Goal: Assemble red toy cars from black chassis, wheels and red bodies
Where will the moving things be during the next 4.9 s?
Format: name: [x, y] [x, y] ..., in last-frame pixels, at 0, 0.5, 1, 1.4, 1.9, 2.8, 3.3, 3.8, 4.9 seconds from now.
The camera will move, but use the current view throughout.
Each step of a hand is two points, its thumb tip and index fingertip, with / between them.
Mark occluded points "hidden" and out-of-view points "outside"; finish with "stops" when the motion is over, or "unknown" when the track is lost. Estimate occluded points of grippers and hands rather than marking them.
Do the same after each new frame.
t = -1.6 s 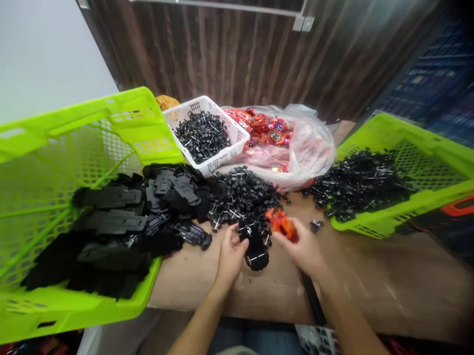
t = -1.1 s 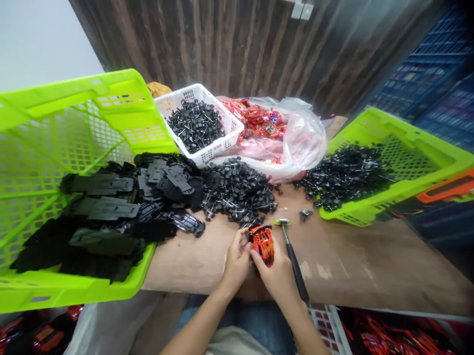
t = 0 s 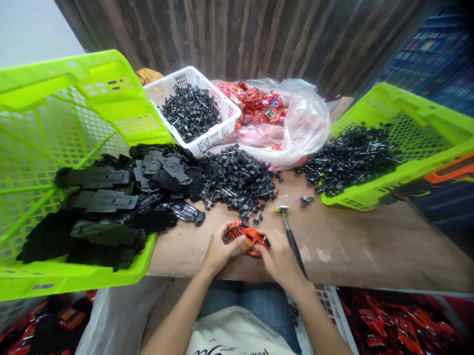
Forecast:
small mallet with black handle: [292, 242] [292, 242] [292, 242] [292, 242] [292, 242] [309, 280] [279, 202] stops
black car chassis: hidden hidden hidden hidden [258, 255] [261, 241] hidden hidden hidden
red toy car body: [247, 238] [248, 247] [257, 251] [253, 250] [257, 245] [259, 251] [281, 246] hidden hidden
black car chassis: hidden hidden hidden hidden hidden [191, 216] [191, 216] [197, 214] [272, 243]
left hand: [245, 238]/[241, 226] [245, 243]/[246, 235] [250, 268]/[244, 228] [256, 255]/[253, 247] [265, 248]/[260, 246] [255, 238]/[256, 220] [266, 248]/[285, 238] [198, 211]/[190, 209] [272, 237]/[267, 233]
right hand: [261, 244]/[257, 236] [254, 237]/[254, 241] [263, 242]/[257, 241] [261, 255]/[258, 256] [273, 231]/[269, 244] [306, 288]/[302, 297] [282, 244]/[278, 234] [368, 270]/[367, 270] [275, 235]/[280, 224]

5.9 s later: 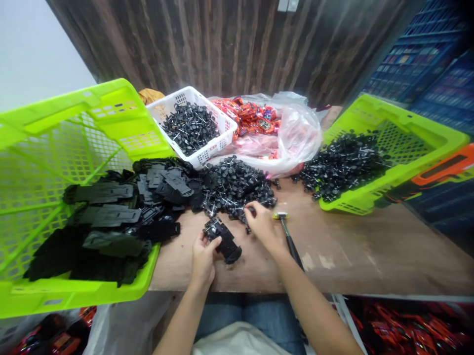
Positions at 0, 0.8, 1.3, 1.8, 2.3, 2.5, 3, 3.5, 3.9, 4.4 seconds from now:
black car chassis: [222, 241] [238, 232] [233, 221] [238, 221] [250, 235] [250, 235] [247, 237] hidden hidden hidden
red toy car body: hidden hidden hidden [276, 134] [276, 231] [262, 238] [262, 239] [253, 242] [259, 248] [257, 255]
axle with black wheels: [213, 230] [226, 231] [220, 217] [228, 216] hidden hidden hidden hidden hidden hidden
axle with black wheels: [248, 219] [251, 233] [241, 226] [246, 231] [254, 246] hidden hidden hidden hidden hidden
left hand: [222, 235]/[213, 227] [238, 230]/[226, 224] [228, 217]/[218, 214] [237, 220]/[226, 213] [251, 232]/[243, 219] [256, 241]/[254, 224] [250, 237]/[250, 224] [257, 243]/[251, 229] [258, 250]/[252, 233] [256, 252]/[254, 245]
right hand: [245, 209]/[245, 209] [245, 239]/[248, 242] [263, 149]/[260, 150] [267, 139]/[275, 134] [267, 233]/[270, 231] [253, 243]/[263, 229] [252, 246]/[260, 239] [258, 249]/[257, 230] [261, 244]/[259, 230] [266, 246]/[264, 250]

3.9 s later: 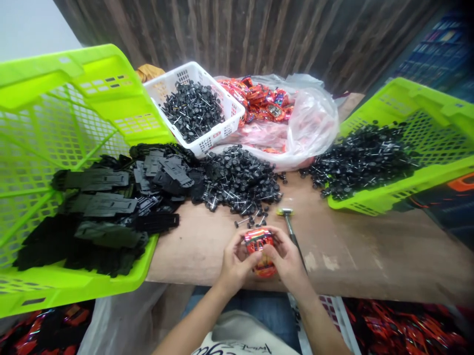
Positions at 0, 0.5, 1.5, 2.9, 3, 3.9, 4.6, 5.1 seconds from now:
small mallet with black handle: [293, 240] [293, 240] [293, 240] [308, 258] [304, 266] stops
black car chassis: hidden hidden hidden [258, 249] [260, 250] [251, 233] hidden hidden
red toy car body: [261, 250] [258, 255] [264, 255] [255, 260] [256, 262] [242, 233] [281, 261] hidden
black car chassis: hidden hidden hidden hidden hidden [162, 227] [162, 227] [162, 213]
left hand: [260, 254]/[254, 233] [258, 253]/[255, 244] [265, 258]/[262, 253] [254, 243]/[251, 234] [255, 242]/[252, 236] [256, 242]/[244, 216] [270, 265]/[277, 247] [168, 217]/[174, 212]
right hand: [263, 247]/[262, 231] [268, 246]/[265, 251] [274, 259]/[267, 258] [306, 272]/[306, 269] [282, 269]/[284, 249] [258, 264]/[256, 244] [290, 267]/[283, 252] [319, 241]/[315, 233]

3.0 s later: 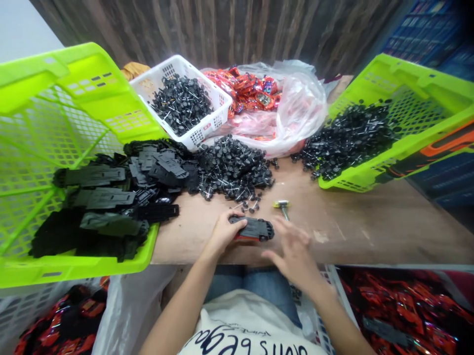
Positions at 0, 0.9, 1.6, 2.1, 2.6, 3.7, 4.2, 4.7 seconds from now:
black car chassis: [252, 228] [243, 213] hidden hidden hidden hidden hidden hidden
red toy car body: [249, 239] [234, 214] [268, 232] hidden hidden hidden hidden hidden
black car chassis: hidden [159, 213] [159, 213] [158, 201] [219, 205] [236, 220] [238, 225] [226, 237]
axle with black wheels: hidden hidden hidden hidden hidden [257, 212] [241, 208] [234, 220]
left hand: [247, 221]/[245, 217] [248, 220]/[236, 199] [258, 236]/[264, 221] [164, 206]/[171, 201] [209, 198]/[204, 191] [242, 215]/[236, 206] [242, 224]/[243, 213] [233, 232]/[229, 228]
right hand: [272, 242]/[274, 225] [251, 240]/[248, 223] [276, 236]/[271, 225] [306, 215]/[303, 209] [283, 173]/[283, 171] [253, 216]/[254, 209] [247, 221]/[242, 206] [234, 228]/[229, 212]

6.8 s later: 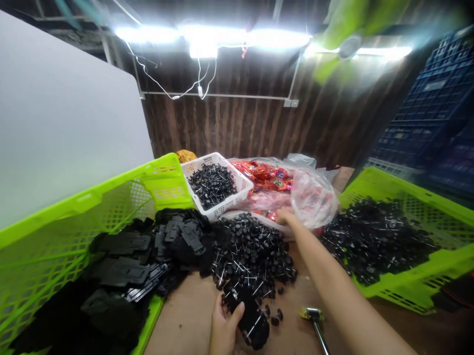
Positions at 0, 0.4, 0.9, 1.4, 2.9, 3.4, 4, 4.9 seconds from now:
black car chassis: [247, 316] [255, 310] [258, 320] [255, 350] hidden hidden hidden hidden
red toy car body: [273, 215] [274, 290] [273, 323] outside outside outside outside outside
axle with black wheels: [235, 297] [248, 291] hidden hidden hidden hidden hidden hidden
left hand: [244, 301]/[233, 289] [250, 298]/[240, 281] [262, 320]/[261, 304] outside/[273, 329] [241, 354]/[243, 335] [243, 354]/[239, 345] outside/[239, 335] outside
right hand: [274, 200]/[278, 196] [269, 297]/[272, 271] [264, 340]/[271, 307] [271, 338]/[267, 321] [247, 334]/[253, 352] outside outside outside

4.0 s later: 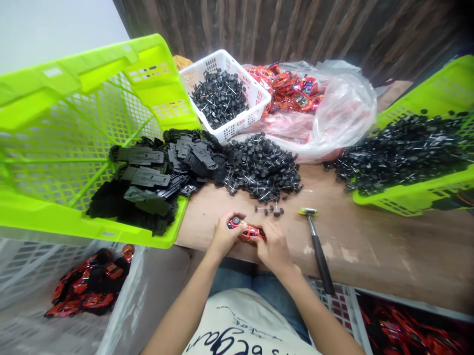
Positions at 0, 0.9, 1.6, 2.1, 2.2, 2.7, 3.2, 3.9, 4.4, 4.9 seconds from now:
small mallet with black handle: [318, 250] [318, 250] [318, 243] [296, 257] [291, 260] [289, 253] [288, 246] stops
red toy car body: [247, 231] [251, 233] [253, 242] [259, 235] [260, 233] [267, 223] [332, 213] [327, 215] stops
black car chassis: hidden hidden hidden hidden hidden hidden [213, 177] [218, 197] [242, 212] [248, 213]
left hand: [245, 227]/[245, 218] [254, 239]/[253, 230] [251, 226]/[250, 220] [249, 225]/[249, 218] [249, 224]/[249, 214] [254, 226]/[271, 214] [225, 186]/[214, 176] [201, 186]/[202, 186] [247, 204]/[236, 195] [253, 205]/[246, 198]
right hand: [257, 235]/[252, 231] [263, 240]/[255, 233] [315, 245]/[324, 247] unknown

